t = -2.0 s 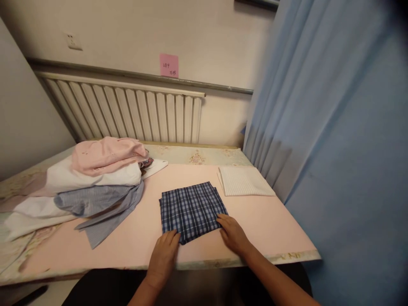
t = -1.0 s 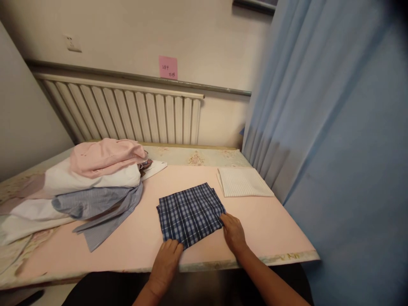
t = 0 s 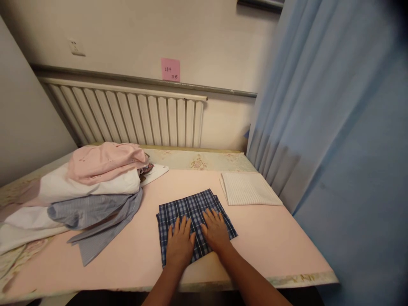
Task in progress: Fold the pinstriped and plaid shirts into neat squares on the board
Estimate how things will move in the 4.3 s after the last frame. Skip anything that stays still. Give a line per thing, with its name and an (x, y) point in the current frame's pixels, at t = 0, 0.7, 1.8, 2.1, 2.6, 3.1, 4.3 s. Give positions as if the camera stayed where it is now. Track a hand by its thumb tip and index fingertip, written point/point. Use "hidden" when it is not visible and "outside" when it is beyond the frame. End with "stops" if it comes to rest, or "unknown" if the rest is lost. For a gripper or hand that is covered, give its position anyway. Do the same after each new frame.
left hand: (192, 233)/(191, 220) (179, 235)/(174, 223) (185, 212)/(179, 203) (178, 217)/(172, 209) (173, 220)/(170, 211) stops
right hand: (203, 224)/(203, 213) (216, 222)/(216, 213) stops

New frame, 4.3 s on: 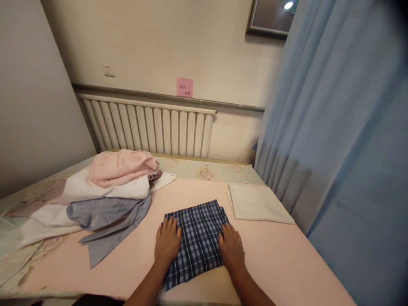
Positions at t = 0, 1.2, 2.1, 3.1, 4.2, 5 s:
navy plaid shirt: (198, 240) (198, 240) (198, 240) (198, 240) (198, 238) (217, 229)
left hand: (179, 229)/(176, 219) (179, 229)/(176, 220) (179, 229)/(176, 220) (179, 230)/(177, 219) (177, 244)/(182, 248) (198, 222)/(198, 214)
right hand: (223, 235)/(223, 226) (223, 235)/(223, 226) (223, 234)/(224, 226) (204, 218)/(208, 210) (227, 240)/(226, 237) (247, 221)/(244, 216)

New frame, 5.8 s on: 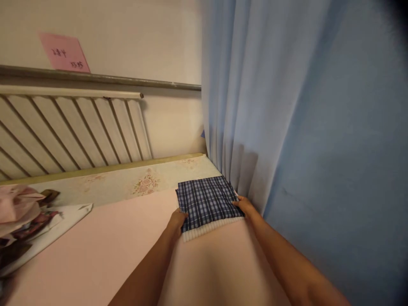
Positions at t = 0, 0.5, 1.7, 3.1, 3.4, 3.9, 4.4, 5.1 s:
pink embroidered blouse: (16, 208) (16, 208) (16, 208) (16, 208) outside outside (44, 289) (68, 305)
left hand: (190, 214)/(190, 207) (192, 222)/(191, 214) (171, 271)/(168, 264) outside outside outside outside unknown
right hand: (232, 202)/(231, 199) (236, 202)/(232, 198) (205, 225)/(205, 215) outside outside outside outside/(92, 296) outside

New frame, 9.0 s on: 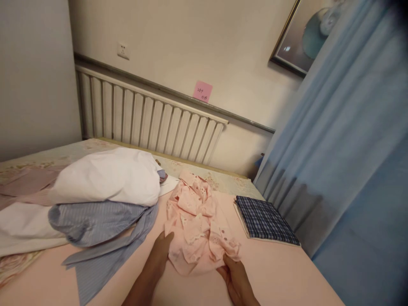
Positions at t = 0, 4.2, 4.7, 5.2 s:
pink embroidered blouse: (198, 225) (208, 251) (208, 250) (205, 253)
left hand: (176, 233)/(176, 227) (169, 245)/(171, 227) unknown

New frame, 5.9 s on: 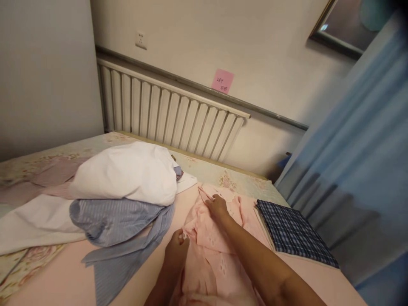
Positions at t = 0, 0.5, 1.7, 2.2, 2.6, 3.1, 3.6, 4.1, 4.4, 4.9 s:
pink embroidered blouse: (220, 254) (216, 254) hidden (219, 252) (221, 254) (225, 259) (231, 266) (238, 276) (249, 285) (246, 286)
right hand: (209, 201)/(211, 200) (191, 186)/(193, 185) unknown

